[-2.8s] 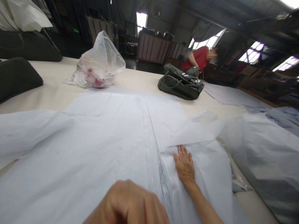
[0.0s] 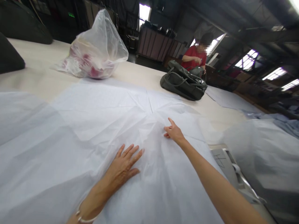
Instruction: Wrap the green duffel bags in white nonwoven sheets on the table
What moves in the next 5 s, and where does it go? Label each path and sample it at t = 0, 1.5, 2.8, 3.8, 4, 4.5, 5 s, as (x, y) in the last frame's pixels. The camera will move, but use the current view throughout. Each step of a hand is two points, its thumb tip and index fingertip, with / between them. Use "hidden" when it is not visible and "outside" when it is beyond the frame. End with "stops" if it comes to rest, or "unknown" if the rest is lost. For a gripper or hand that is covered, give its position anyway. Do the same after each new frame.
white nonwoven sheet: (89, 162) (87, 150) (91, 151) (92, 152) (89, 155) (96, 154) (99, 152)
white nonwoven sheet: (180, 159) (177, 154) (188, 164) (185, 165) (186, 167) (184, 161) (187, 160)
left hand: (138, 167)/(143, 152) (134, 159)/(136, 146) (125, 144)/(128, 146) (138, 147)/(138, 133) (133, 155)/(134, 138) (143, 157)/(145, 139) (147, 150)/(149, 137)
right hand: (165, 128)/(169, 119) (147, 156)/(148, 152) (145, 143)/(146, 133) (145, 141)/(147, 132) (143, 141)/(146, 131) (148, 136)/(146, 133) (152, 135)/(150, 132)

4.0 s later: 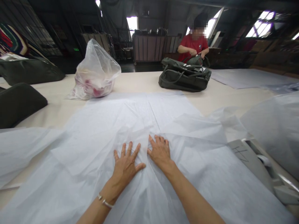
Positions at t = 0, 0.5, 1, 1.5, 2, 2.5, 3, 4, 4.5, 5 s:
white nonwoven sheet: (100, 168) (104, 166) (107, 164) (105, 171) stops
white nonwoven sheet: (192, 168) (189, 161) (193, 160) (192, 159) (193, 171) stops
strip of clear tape: hidden hidden hidden hidden hidden hidden outside outside (151, 139) (151, 134)
left hand: (141, 162)/(139, 145) (150, 162)/(149, 144) (154, 155)/(153, 142) (154, 156)/(154, 142) (155, 154)/(152, 140) (158, 151)/(153, 138) (156, 150)/(153, 139) (157, 151)/(153, 138) (158, 151)/(154, 138) (159, 152)/(153, 138)
right hand: (148, 147)/(149, 136) (152, 141)/(150, 138) (156, 138)/(154, 136) (175, 135)/(173, 134) (174, 149)/(173, 138) (174, 150)/(173, 139) outside/(298, 186) outside (154, 137)/(155, 141) (153, 136)/(159, 135)

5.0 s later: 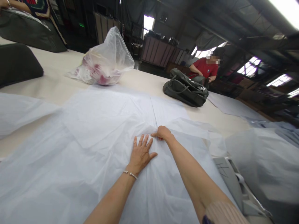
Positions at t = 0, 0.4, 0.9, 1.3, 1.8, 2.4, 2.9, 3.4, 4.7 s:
white nonwoven sheet: (103, 159) (103, 159) (103, 159) (103, 159) (103, 159) outside outside hidden outside
white nonwoven sheet: (182, 165) (182, 165) (182, 165) (182, 165) (182, 165) outside outside outside outside
strip of clear tape: (152, 134) (154, 134) (158, 132) (158, 132) (158, 132) hidden hidden hidden hidden
left hand: (157, 153)/(153, 139) (156, 153)/(153, 139) (157, 152)/(153, 139) (157, 141)/(155, 133) (156, 129)/(154, 123) outside outside unknown
right hand: (151, 136)/(157, 137) (155, 135)/(161, 137) (165, 147)/(165, 141) (164, 161)/(165, 147) (171, 140)/(174, 130) outside outside outside outside

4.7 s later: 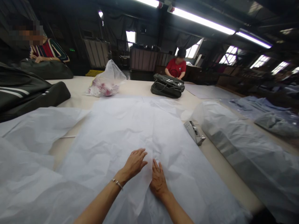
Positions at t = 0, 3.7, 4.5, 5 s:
white nonwoven sheet: (171, 159) (168, 152) (171, 164) (171, 171)
right hand: (148, 175)/(147, 163) (142, 154)/(140, 144) (154, 168)/(151, 161) (156, 179)/(153, 173)

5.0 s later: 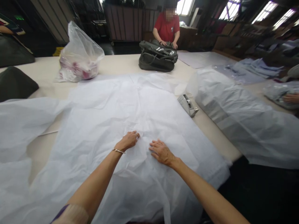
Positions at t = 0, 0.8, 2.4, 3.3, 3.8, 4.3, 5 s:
white nonwoven sheet: (107, 143) (107, 142) (105, 137) stops
white nonwoven sheet: (166, 143) (167, 140) (162, 122) stops
strip of clear tape: hidden hidden hidden hidden (194, 103) (200, 113) (135, 115)
left hand: (135, 140)/(140, 137) (140, 151)/(140, 144) (137, 159)/(140, 149) (137, 136)/(139, 127) (137, 136)/(139, 128) (138, 138)/(140, 128) (141, 139)/(141, 128)
right hand: (152, 153)/(149, 149) (143, 172)/(143, 162) (133, 125)/(130, 117) (195, 105)/(193, 107) (195, 105)/(196, 107) (200, 116)/(203, 116) (140, 119)/(142, 121)

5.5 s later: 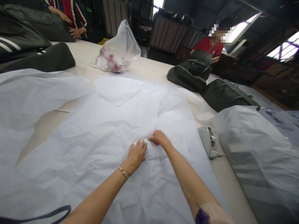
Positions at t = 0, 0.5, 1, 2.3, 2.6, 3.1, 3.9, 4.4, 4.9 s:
white nonwoven sheet: (107, 140) (107, 140) (107, 140) (106, 162) (109, 172) (94, 220) (97, 215) (106, 218) hidden
white nonwoven sheet: (173, 149) (173, 149) (173, 149) (178, 180) (178, 179) (177, 188) (179, 185) (182, 194) (178, 188)
left hand: (143, 158)/(148, 144) (143, 158)/(148, 145) (141, 152)/(145, 144) outside outside outside outside outside unknown
right hand: (148, 140)/(153, 141) (152, 131)/(154, 129) (144, 133)/(145, 125) outside outside outside outside outside outside

